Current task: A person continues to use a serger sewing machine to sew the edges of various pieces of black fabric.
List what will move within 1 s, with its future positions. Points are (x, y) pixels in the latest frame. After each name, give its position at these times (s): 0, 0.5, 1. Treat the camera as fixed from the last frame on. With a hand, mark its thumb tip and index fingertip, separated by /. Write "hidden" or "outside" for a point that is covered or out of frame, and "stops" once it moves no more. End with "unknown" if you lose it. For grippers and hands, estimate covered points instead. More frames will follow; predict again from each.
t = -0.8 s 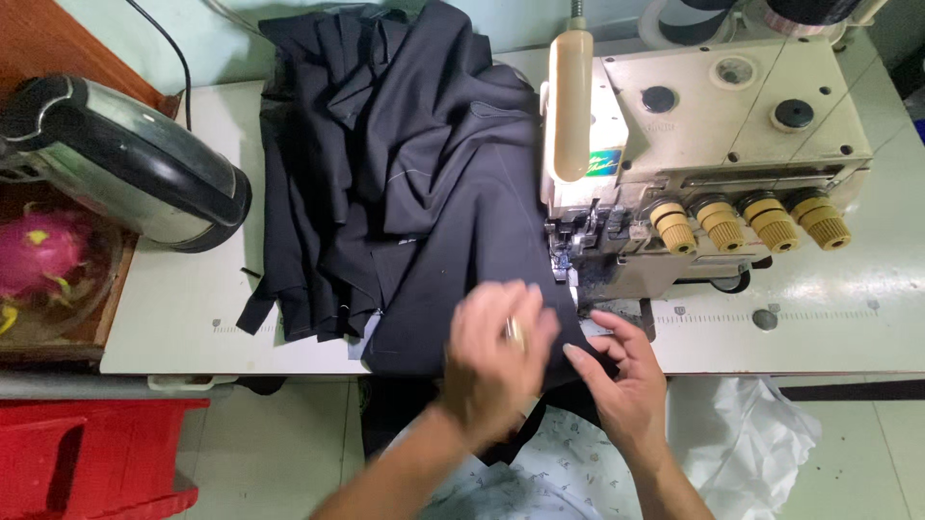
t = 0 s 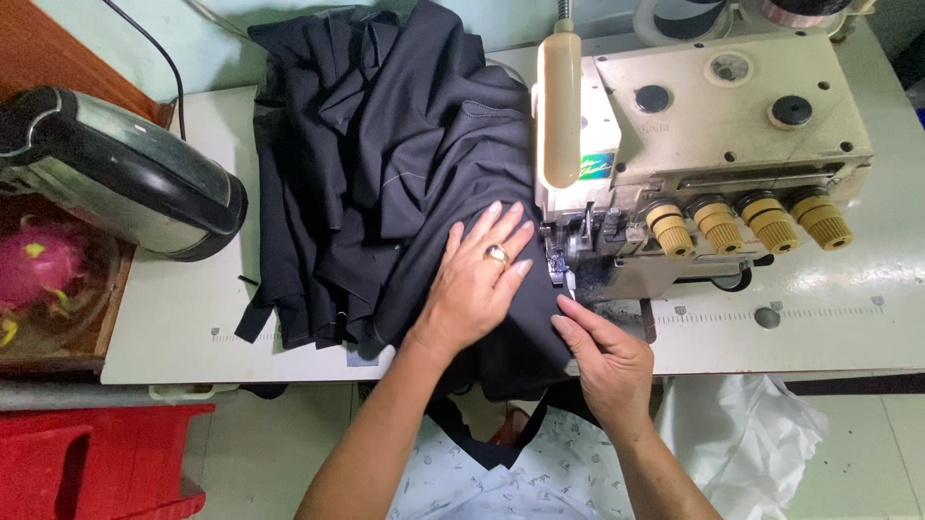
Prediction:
black fabric piece: (470, 235) (474, 215) (469, 199)
left hand: (526, 272)/(532, 234) (528, 227)/(542, 200) (528, 188)/(545, 168)
right hand: (560, 329)/(565, 306) (546, 330)/(554, 303) (517, 336)/(541, 273)

